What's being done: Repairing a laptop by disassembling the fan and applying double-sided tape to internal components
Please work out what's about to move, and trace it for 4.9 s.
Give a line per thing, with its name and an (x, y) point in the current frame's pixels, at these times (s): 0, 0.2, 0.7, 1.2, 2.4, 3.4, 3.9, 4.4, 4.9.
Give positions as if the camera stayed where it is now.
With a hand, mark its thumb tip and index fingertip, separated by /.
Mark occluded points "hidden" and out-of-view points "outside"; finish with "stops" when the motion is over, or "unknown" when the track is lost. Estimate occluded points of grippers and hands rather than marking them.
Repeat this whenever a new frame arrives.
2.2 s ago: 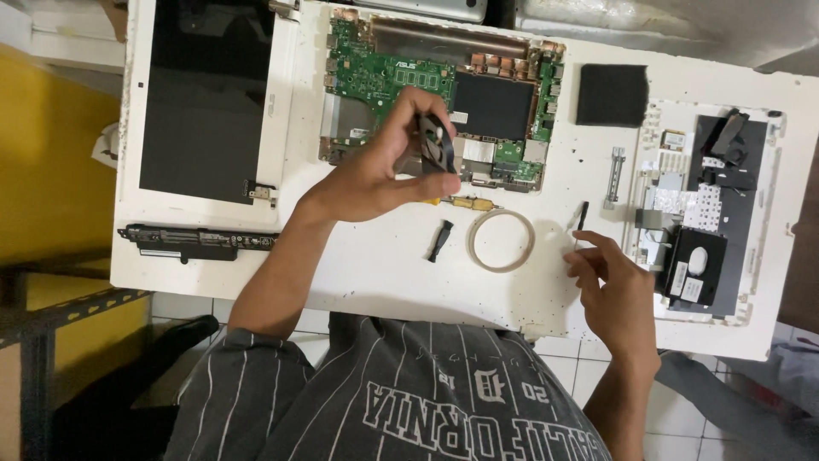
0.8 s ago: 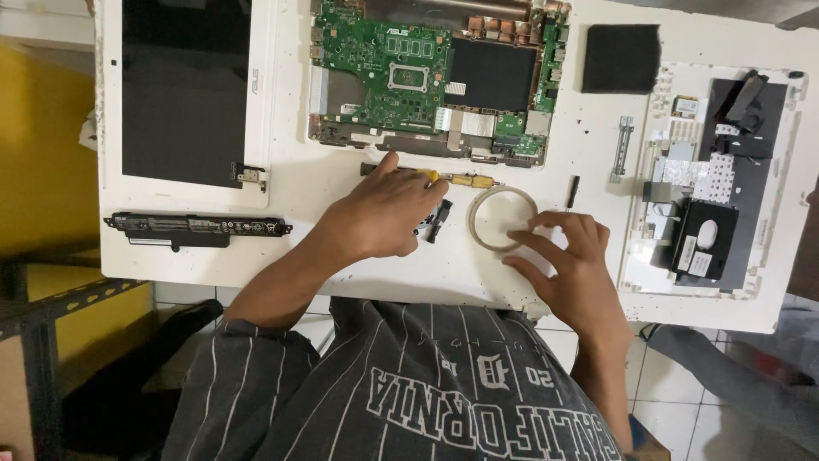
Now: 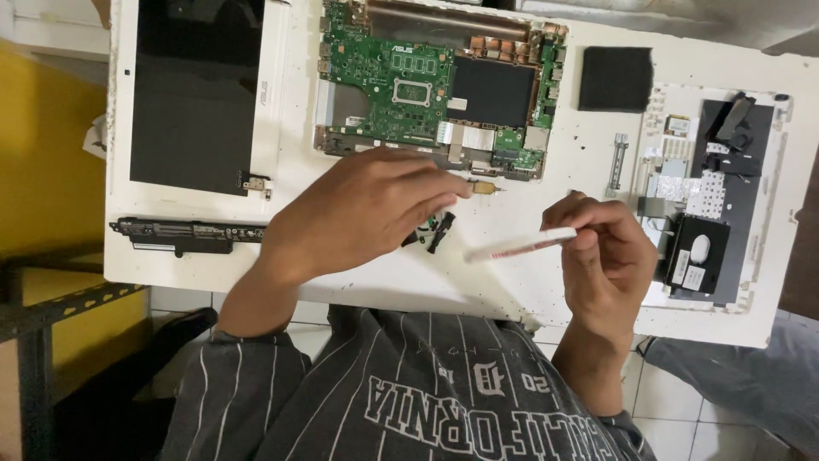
thin roll of white double-sided tape: (520, 245) (512, 269) (504, 250) (502, 271) (495, 298) (494, 316) (490, 289) (492, 231) (494, 200)
left hand: (448, 211)/(462, 190) (478, 236)/(505, 201) (499, 229)/(502, 222) (496, 251)/(492, 231) (501, 236)/(492, 247) (509, 254)/(504, 251) (505, 254)/(504, 245) (480, 207)/(495, 224) (476, 221)/(472, 201)
right hand: (580, 233)/(565, 230) (570, 233)/(553, 225) (571, 234)/(557, 218) (564, 223)/(549, 213) (560, 243)/(546, 227) (554, 236)/(533, 228) (558, 232)/(546, 219) (514, 232)/(495, 215) (490, 221)/(501, 216)

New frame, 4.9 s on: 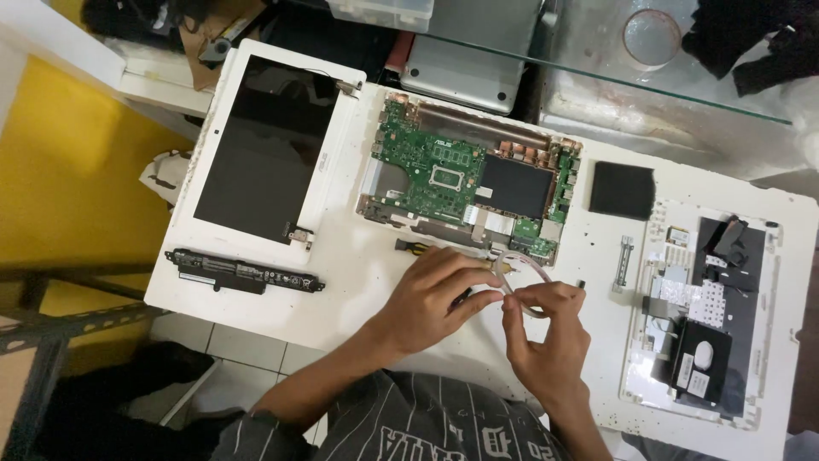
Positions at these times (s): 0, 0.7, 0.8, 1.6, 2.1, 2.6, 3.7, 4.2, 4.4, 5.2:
thin roll of white double-sided tape: (521, 284) (533, 297) (530, 275) (554, 242) (553, 241) (531, 274) (523, 275) (527, 266) (527, 270) (555, 245)
left hand: (500, 298)/(498, 281) (504, 295)/(503, 283) (505, 283)/(509, 276) (534, 276)/(537, 254) (529, 272)/(530, 263) (510, 289)/(509, 285) (501, 289)/(497, 284) (505, 284)/(508, 273) (516, 290)/(514, 277) (544, 276)/(540, 273)
right hand: (510, 300)/(521, 297) (511, 294)/(508, 291) (512, 294)/(505, 288) (541, 275)/(583, 269) (530, 276)/(559, 276) (513, 297)/(516, 294) (507, 290)/(499, 286) (508, 291)/(500, 289) (514, 292)/(506, 287) (561, 268)/(556, 256)

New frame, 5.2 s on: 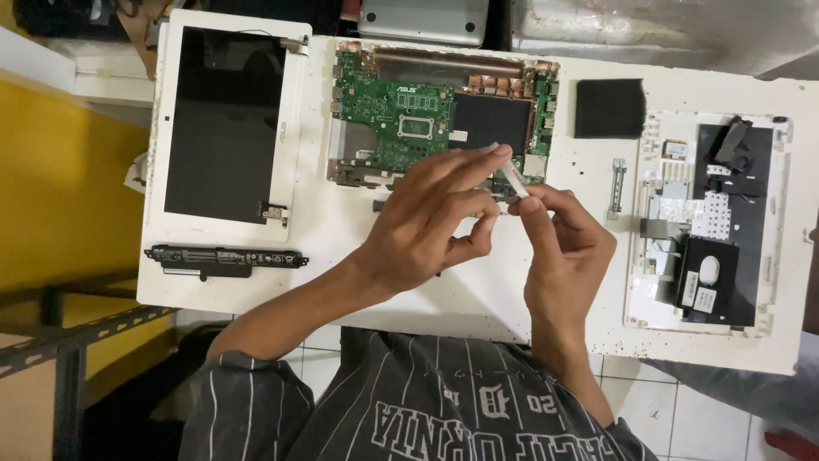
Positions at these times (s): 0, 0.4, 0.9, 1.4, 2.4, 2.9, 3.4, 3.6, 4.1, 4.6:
thin roll of white double-sided tape: (511, 174) (535, 175) (518, 193) (513, 178) (535, 205) (537, 210) (547, 208) (546, 206) (539, 201) (536, 200)
left hand: (499, 210)/(496, 207) (510, 208)/(512, 194) (510, 207)/(505, 185) (485, 238)/(482, 210) (480, 204)/(484, 196) (466, 226)/(474, 229) (472, 221)/(482, 223) stops
right hand: (522, 199)/(517, 187) (516, 208)/(515, 200) (500, 212)/(500, 207) (531, 194)/(526, 186) (563, 214)/(565, 197) (570, 218)/(570, 203) (573, 217)/(574, 201) (572, 215)/(574, 199) (564, 208)/(564, 194) (558, 210)/(560, 194)

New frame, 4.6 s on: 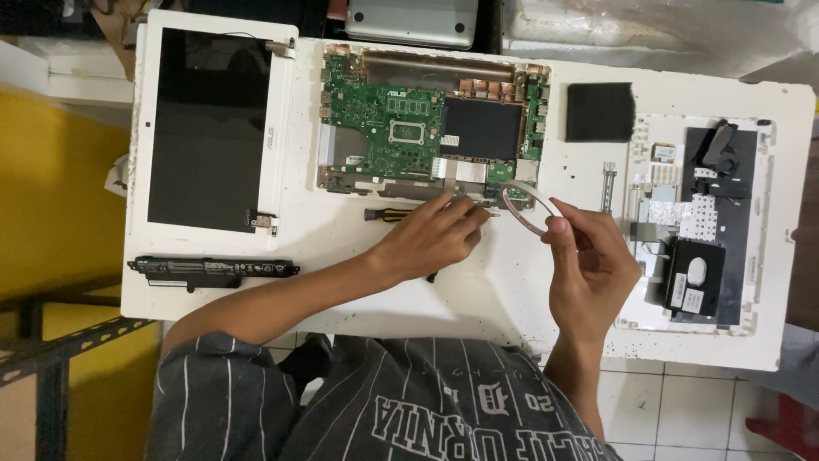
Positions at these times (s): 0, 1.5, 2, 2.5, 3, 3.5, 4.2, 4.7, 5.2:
thin roll of white double-sided tape: (532, 209) (575, 217) (576, 222) (575, 220) (550, 220) (475, 242) (500, 210) (503, 154) (434, 233)
left hand: (465, 223)/(471, 229) (484, 238)/(488, 246) (471, 235)/(480, 243) (476, 240)/(476, 241) (406, 327)/(406, 334) (350, 345)/(357, 333) (492, 224)/(491, 190) (301, 314)/(285, 356) (241, 340)/(237, 353)
right hand: (555, 219)/(557, 203) (603, 226)/(601, 213) (606, 234)/(605, 220) (606, 234)/(604, 220) (578, 231)/(577, 216) (500, 256)/(501, 234) (510, 213)/(540, 190) (543, 167)/(561, 151) (469, 237)/(478, 218)

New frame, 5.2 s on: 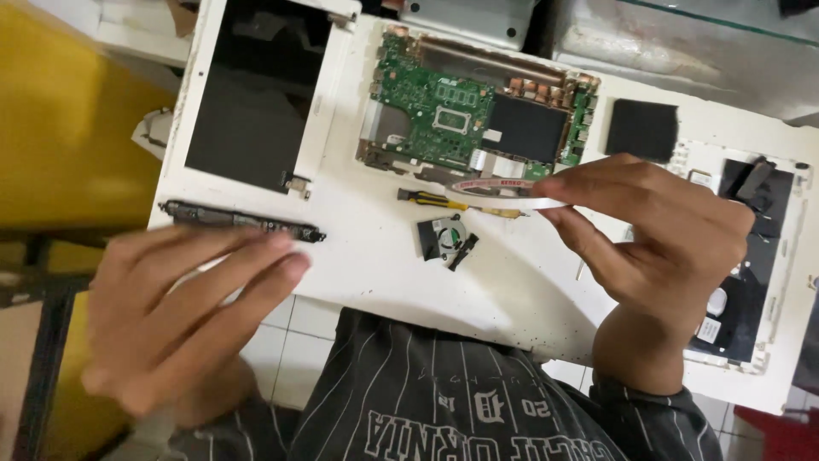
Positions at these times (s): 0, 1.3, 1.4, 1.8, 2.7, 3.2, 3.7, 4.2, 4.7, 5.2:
thin roll of white double-sided tape: (509, 195) (566, 180) (559, 177) (547, 177) (627, 174) (606, 167) (587, 160) (583, 159) (555, 148) (546, 170)
left hand: (305, 270)/(304, 278) (601, 139)/(606, 128) (598, 126)/(601, 127) (572, 116)/(580, 139) (610, 177)/(639, 154) (620, 161)/(632, 164) (616, 160)/(623, 155) (611, 155)/(610, 157) (602, 98)/(605, 104) (591, 131)/(593, 139)
right hand: (544, 202)/(558, 184) (597, 220)/(618, 184) (598, 211)/(614, 182) (587, 206)/(589, 193) (624, 198)/(637, 176) (618, 209)/(598, 193) (610, 200)/(587, 187) (609, 192)/(586, 198) (589, 173)/(605, 154) (571, 189)/(592, 172)

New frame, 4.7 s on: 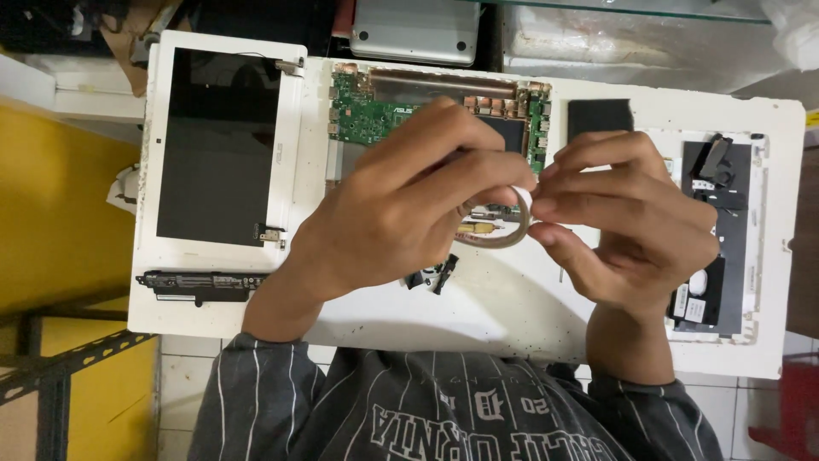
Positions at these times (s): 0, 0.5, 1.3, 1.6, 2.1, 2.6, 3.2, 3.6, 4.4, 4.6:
thin roll of white double-sided tape: (489, 215) (489, 227) (501, 229) (496, 242) (497, 243) (496, 242) (501, 243) (491, 235) (490, 239) (480, 240)
left hand: (515, 178)/(522, 179) (521, 190)/(523, 201) (540, 211)/(539, 192) (542, 232)/(530, 203) (542, 235)/(528, 210) (525, 230)/(508, 225) (535, 246)/(525, 220) (531, 239)/(520, 212) (535, 233)/(523, 196) (536, 233)/(515, 184)
right hand: (528, 227)/(540, 207) (518, 238)/(534, 220) (546, 221)/(553, 216) (550, 241)/(552, 220) (558, 229)/(557, 230) (553, 241)/(548, 226) (559, 226)/(560, 251) (549, 246)/(584, 241) (556, 234)/(556, 218) (548, 232)/(553, 219)

